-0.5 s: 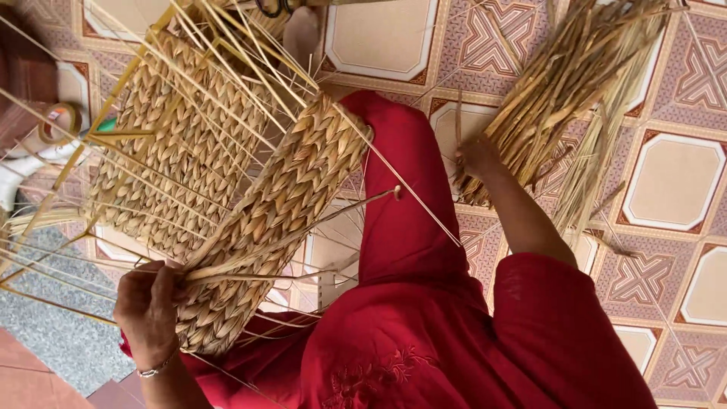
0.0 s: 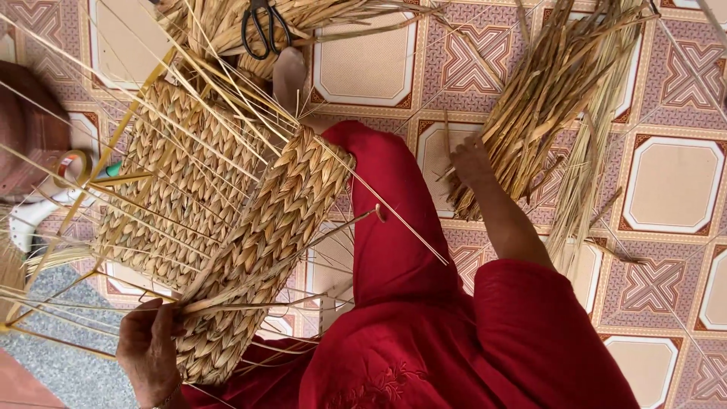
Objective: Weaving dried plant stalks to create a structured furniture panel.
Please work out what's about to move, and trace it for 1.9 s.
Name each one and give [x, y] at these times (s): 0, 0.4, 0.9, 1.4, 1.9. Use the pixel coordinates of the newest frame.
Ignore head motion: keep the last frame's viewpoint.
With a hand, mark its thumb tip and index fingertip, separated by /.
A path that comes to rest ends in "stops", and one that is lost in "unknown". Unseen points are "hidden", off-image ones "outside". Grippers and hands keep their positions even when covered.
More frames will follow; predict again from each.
woven straw panel frame: [216, 227] [229, 225] [222, 210] [203, 226] [200, 233]
single dried plant stalk: hidden [508, 114] [310, 200] [253, 226] [238, 245]
left hand: [163, 308]/[157, 302] [180, 295]/[176, 290] [201, 283]/[192, 284] [214, 301]/[204, 302] [204, 261]/[176, 243]
right hand: [462, 167]/[459, 162] [459, 123]/[461, 121] [245, 240]/[241, 228] [220, 274]/[219, 265] [227, 297]/[211, 275]

